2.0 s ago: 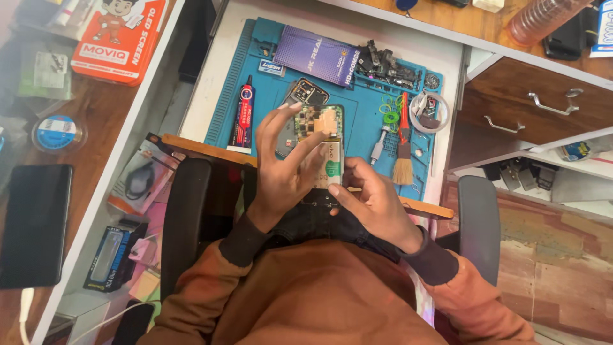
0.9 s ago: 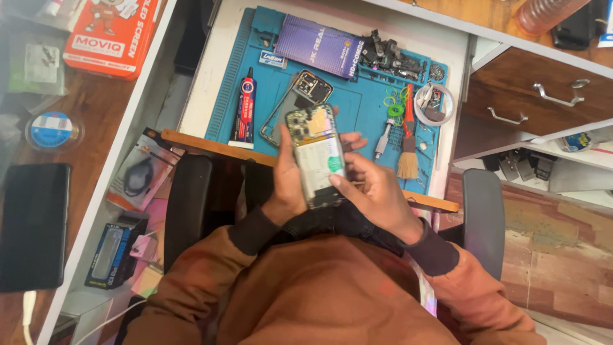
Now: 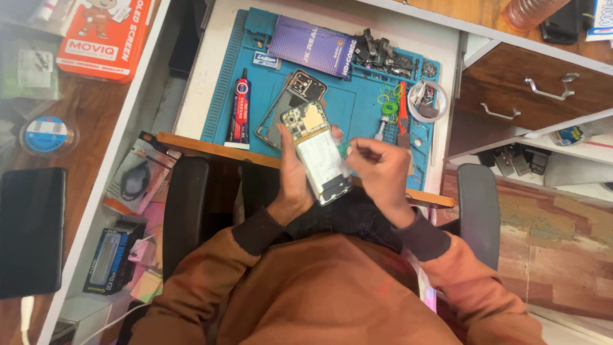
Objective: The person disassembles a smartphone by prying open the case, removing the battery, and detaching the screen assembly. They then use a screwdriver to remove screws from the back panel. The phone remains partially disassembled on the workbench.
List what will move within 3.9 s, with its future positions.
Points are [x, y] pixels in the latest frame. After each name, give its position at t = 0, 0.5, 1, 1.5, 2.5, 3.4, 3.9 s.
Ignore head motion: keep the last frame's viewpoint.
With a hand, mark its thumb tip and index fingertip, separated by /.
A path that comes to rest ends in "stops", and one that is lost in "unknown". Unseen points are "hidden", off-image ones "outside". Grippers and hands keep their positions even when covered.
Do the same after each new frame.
opened smartphone body with screen: [317, 153] [329, 105] [329, 115] [333, 114] [307, 111] [317, 111] [308, 110]
white phone battery with green pull tab: [321, 160] [332, 114] [331, 124] [335, 125] [339, 129] [358, 130] [346, 111]
left hand: [275, 124]/[321, 104] [295, 72]/[345, 61] [299, 78]/[345, 89] [307, 87]/[350, 95] [267, 77]/[315, 81] [279, 69]/[333, 77] [265, 66]/[324, 69]
right hand: [348, 151]/[348, 143] [345, 107]/[347, 101] [343, 126]/[355, 128] [347, 130]/[360, 134] [378, 116]/[366, 123] [362, 128]/[361, 122] [359, 108]/[358, 92]

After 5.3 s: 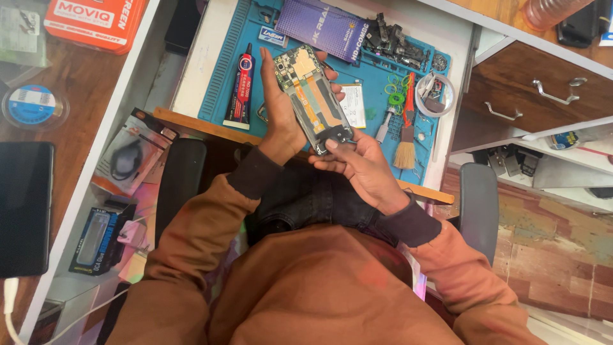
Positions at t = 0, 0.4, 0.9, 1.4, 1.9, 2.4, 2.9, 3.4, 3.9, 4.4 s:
opened smartphone body with screen: [313, 102] [311, 98] [313, 99] [311, 96] [337, 81] [347, 98] [343, 101] [343, 96] [337, 97] [331, 104]
left hand: [257, 52]/[323, 56] [256, 50]/[322, 54] [257, 50]/[326, 53] [258, 48]/[328, 50] [348, 114]/[337, 52] [355, 144]/[328, 49] [354, 148]/[316, 46] [332, 89]/[325, 76] [325, 86]/[322, 76] [316, 85]/[316, 78]
right hand: [332, 143]/[323, 134] [344, 133]/[322, 135] [329, 147]/[323, 139] [354, 132]/[327, 131] [385, 115]/[351, 119] [371, 122]/[355, 133] [364, 124]/[352, 131] [364, 126]/[348, 119] [355, 133]/[343, 128] [350, 136]/[348, 127]

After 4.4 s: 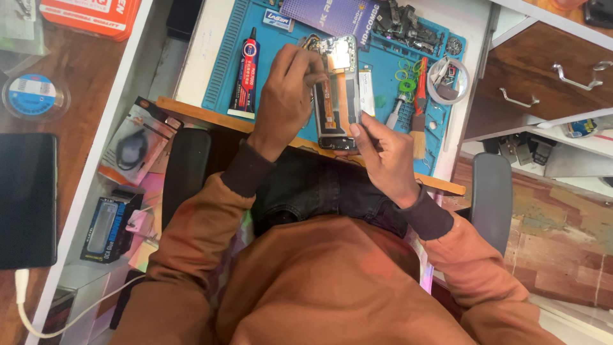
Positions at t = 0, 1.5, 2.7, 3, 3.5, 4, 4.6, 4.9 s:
left hand: [321, 72]/[320, 65] [324, 71]/[323, 63] [330, 79]/[333, 66] [328, 78]/[330, 74] [327, 88]/[332, 80] [334, 88]/[334, 78] stops
right hand: [355, 127]/[353, 117] [353, 127]/[352, 123] [353, 130]/[336, 127] [351, 131]/[336, 125] [358, 124]/[343, 115] stops

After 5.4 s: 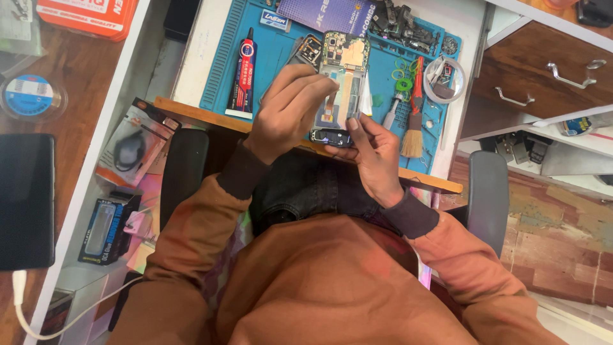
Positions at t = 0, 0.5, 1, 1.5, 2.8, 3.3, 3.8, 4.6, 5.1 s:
opened smartphone body with screen: [340, 89] [346, 85] [353, 81] [354, 82] [325, 90] [326, 92] [330, 90] [312, 97] [311, 109]
left hand: [327, 90]/[330, 81] [331, 81]/[315, 32] [333, 114]/[333, 47] [338, 115]/[335, 48] [324, 141]/[308, 19] [327, 148]/[309, 28] [351, 118]/[312, 33] [338, 96]/[295, 33] [335, 96]/[303, 51]
right hand: [354, 123]/[340, 117] [359, 119]/[343, 114] [363, 119]/[347, 115] [365, 117]/[348, 108] [331, 157]/[348, 122] [333, 154]/[345, 127] [353, 145]/[357, 120] [358, 131]/[342, 114] [453, 93]/[452, 81]

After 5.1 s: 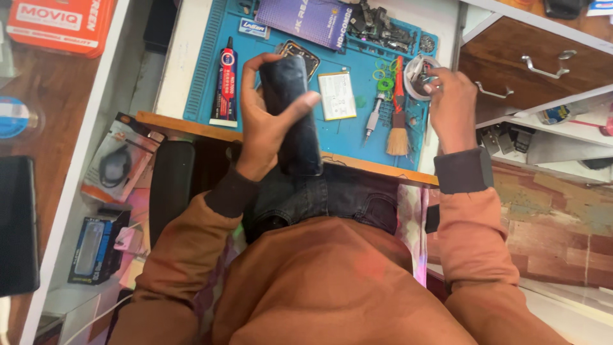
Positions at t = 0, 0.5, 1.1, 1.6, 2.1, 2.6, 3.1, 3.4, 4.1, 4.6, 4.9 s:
opened smartphone body with screen: [292, 115] [321, 114] [345, 96] [344, 100] [345, 94] [346, 97] [347, 97] [345, 102] [341, 110] stops
small thin metal prying blade: hidden [427, 84] [388, 52] [378, 59] [377, 64] [381, 73] [379, 85] [370, 93] [364, 103] [362, 105] [362, 107]
left hand: [314, 101]/[280, 59] [357, 108]/[317, 47] [378, 92]/[349, 42] [374, 94]/[345, 54] [371, 93]/[345, 48] [368, 97]/[354, 56] [364, 109]/[363, 68] [359, 117]/[360, 76] [357, 122]/[353, 95] stops
right hand: [432, 91]/[430, 79] [441, 87]/[436, 80] [398, 57]/[400, 44] [385, 70]/[389, 62] [380, 73]/[388, 73] [387, 82]/[389, 74] [389, 90]/[389, 81] [379, 92]/[381, 87] [377, 105]/[375, 94] stops

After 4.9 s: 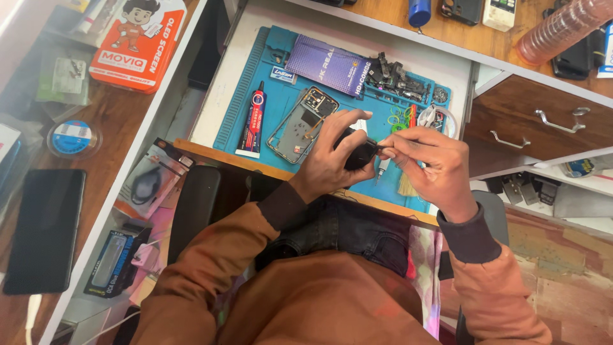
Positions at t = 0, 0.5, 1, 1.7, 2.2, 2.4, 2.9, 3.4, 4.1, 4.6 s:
opened smartphone body with screen: [356, 151] [363, 154] [365, 156] [361, 153] [359, 157] [361, 157] [361, 154] [363, 162] stops
small thin metal prying blade: [377, 147] [383, 143] [377, 145] [373, 144] [364, 143] [366, 142] [370, 141] [379, 150] [379, 152] [383, 154]
left hand: [374, 158]/[367, 135] [375, 164]/[370, 129] [376, 170]/[374, 132] [375, 165]/[369, 132] [370, 158]/[358, 136] [371, 161]/[363, 133] [371, 161]/[361, 131] [375, 166]/[365, 144] [387, 168]/[370, 140] [381, 148]/[370, 141]
right hand: [389, 149]/[387, 139] [392, 145]/[392, 135] [387, 158]/[384, 146] [390, 165]/[380, 145] [394, 161]/[369, 141] [397, 162]/[375, 139] [390, 147]/[375, 139] [394, 159]/[383, 142] [396, 165]/[387, 149] [389, 164]/[385, 163]

